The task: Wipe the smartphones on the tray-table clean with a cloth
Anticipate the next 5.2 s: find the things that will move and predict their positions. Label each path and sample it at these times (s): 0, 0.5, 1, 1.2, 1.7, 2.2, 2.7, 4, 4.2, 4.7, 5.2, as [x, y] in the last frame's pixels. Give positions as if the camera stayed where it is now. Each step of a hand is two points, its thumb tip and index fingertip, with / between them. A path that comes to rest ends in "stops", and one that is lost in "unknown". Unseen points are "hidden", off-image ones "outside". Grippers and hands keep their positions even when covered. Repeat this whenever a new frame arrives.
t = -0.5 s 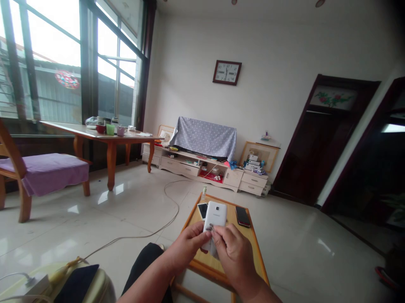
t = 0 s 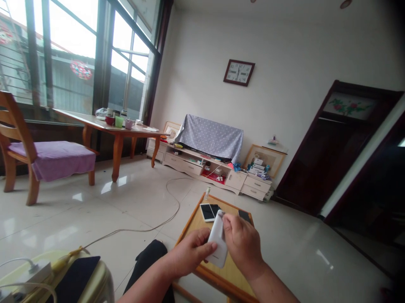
white smartphone: [218, 241] [216, 237] [219, 231] [223, 235] [236, 234] [259, 242] [253, 246] [244, 246] [243, 246] [238, 244] [231, 245]
small grey cleaning cloth: [221, 214] [223, 207] [219, 224] [228, 218] [243, 218] [254, 236] [257, 229] [246, 225] [249, 222] [246, 227] [234, 235]
left hand: [219, 245]/[219, 249] [217, 244]/[215, 249] [219, 239]/[219, 245] [223, 243]/[224, 246] [237, 240]/[235, 244] [263, 259]/[258, 249] [256, 258]/[253, 249] unknown
right hand: [227, 222]/[226, 220] [227, 215]/[226, 212] [227, 228]/[224, 226] [232, 226]/[229, 224] [248, 226]/[244, 224] [263, 245]/[259, 244] [263, 241]/[257, 240] [255, 233]/[250, 232] [254, 231]/[250, 231] [251, 232]/[245, 234] [243, 235]/[238, 237]

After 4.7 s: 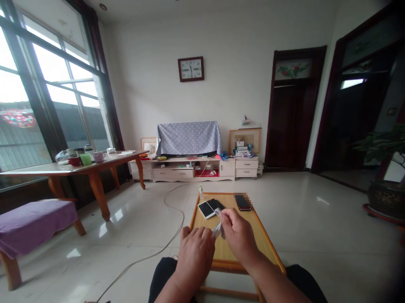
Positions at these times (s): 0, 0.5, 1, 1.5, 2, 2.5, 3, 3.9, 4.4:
small grey cleaning cloth: [218, 213] [212, 223] [223, 227] [224, 223] [225, 220] [216, 225] [225, 213] [220, 221] [213, 232]
left hand: [210, 237]/[210, 244] [209, 238]/[210, 243] [205, 232]/[207, 236] [210, 240]/[210, 226] [209, 244]/[208, 224] [212, 241]/[211, 226] [216, 246]/[215, 229] [210, 241]/[210, 225] [211, 239]/[211, 225]
right hand: [222, 216]/[220, 218] [218, 221]/[217, 223] [229, 214]/[225, 220] [228, 222]/[230, 224] [233, 220]/[230, 220] [223, 227]/[222, 230] [227, 218]/[228, 222] [224, 226]/[223, 228] [222, 231]/[220, 234]

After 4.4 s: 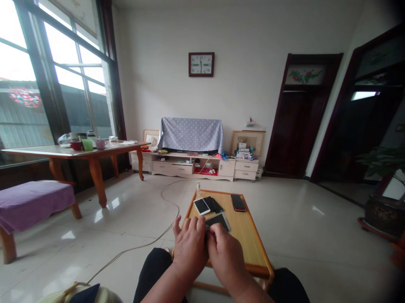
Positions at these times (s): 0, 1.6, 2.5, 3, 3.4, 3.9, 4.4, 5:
white smartphone: [216, 225] [222, 239] [225, 227] [229, 231] [240, 248] [241, 248] [232, 240] [230, 247]
small grey cleaning cloth: [208, 230] [229, 227] [237, 227] [242, 250] [241, 222] [242, 222] [242, 225] [231, 225]
left hand: [205, 236]/[206, 222] [206, 245]/[219, 228] [228, 249]/[219, 204] [226, 251]/[228, 209] [233, 269]/[240, 221] [242, 282]/[238, 219] [229, 226]/[224, 229] [228, 229]/[227, 233]
right hand: [217, 229]/[214, 232] [234, 226]/[235, 231] [236, 227]/[230, 223] [243, 236]/[233, 233] [243, 222]/[235, 219] [246, 222]/[237, 219] [246, 221]/[240, 217] [236, 223]/[234, 226]

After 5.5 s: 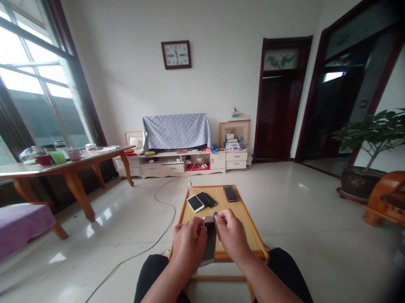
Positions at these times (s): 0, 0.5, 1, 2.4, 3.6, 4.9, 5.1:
white smartphone: [209, 241] [188, 246] [179, 244] [174, 234] [173, 233] [177, 229] [187, 224]
small grey cleaning cloth: [215, 216] [205, 225] [206, 224] [206, 228] [207, 220] [219, 248] [211, 275]
left hand: [205, 228]/[205, 232] [190, 231]/[190, 234] [180, 236]/[180, 237] [176, 227]/[174, 229] [173, 226]/[171, 230] [172, 223]/[171, 228] [184, 219]/[182, 224]
right hand: [214, 218]/[216, 222] [198, 225]/[201, 228] [191, 224]/[193, 227] [189, 228]/[192, 232] [190, 227]/[193, 231] [203, 227]/[204, 237] [206, 229]/[204, 240]

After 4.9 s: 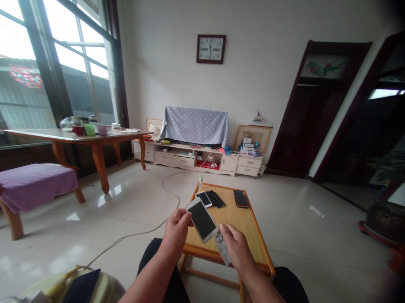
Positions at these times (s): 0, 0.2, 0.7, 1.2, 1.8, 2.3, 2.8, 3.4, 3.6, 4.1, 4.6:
white smartphone: [202, 221] [211, 219] [226, 209] [238, 191] [241, 188] [239, 184] [240, 177] stops
small grey cleaning cloth: [223, 249] [211, 273] stops
wooden tray-table: [222, 220] [222, 220] [222, 220] [222, 220] [222, 220] [219, 211] [220, 206] [223, 202] [225, 190] stops
left hand: [193, 213]/[191, 217] [202, 212]/[199, 216] [219, 207]/[218, 212] [217, 216]/[215, 212] [223, 236]/[222, 219] [226, 231]/[221, 211] [227, 226]/[222, 207] [228, 221]/[223, 204] [228, 219]/[223, 203] stops
right hand: [223, 225]/[221, 235] [225, 227]/[220, 238] [234, 221]/[232, 230] [243, 201]/[243, 206] [244, 195]/[245, 198] [245, 192]/[243, 196] [244, 202]/[245, 208] [244, 201]/[243, 207] [244, 199]/[243, 206] stops

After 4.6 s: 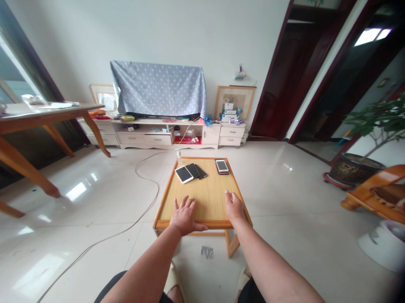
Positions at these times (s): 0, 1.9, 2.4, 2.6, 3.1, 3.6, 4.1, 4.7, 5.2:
small grey cleaning cloth: [207, 252] [207, 252] [204, 251] [204, 242] [205, 218] [216, 195] [221, 206] [218, 223] [213, 219]
wooden tray-table: [202, 188] [202, 188] [202, 188] [202, 188] [202, 188] [202, 188] [202, 192] [199, 229] [199, 235]
left hand: [207, 229]/[199, 202] [208, 197]/[203, 182] [209, 196]/[203, 182] [209, 196]/[203, 181] [205, 202]/[202, 188] [195, 206]/[203, 192] [194, 229]/[202, 214] [183, 285]/[200, 261] [185, 302]/[200, 273]
right hand: [228, 192]/[229, 202] [207, 248]/[204, 243] [207, 250]/[202, 243] [202, 240]/[201, 236] [210, 205]/[211, 209] [218, 190]/[219, 187] [228, 205]/[226, 203] [230, 241]/[225, 234] [227, 236]/[223, 227]

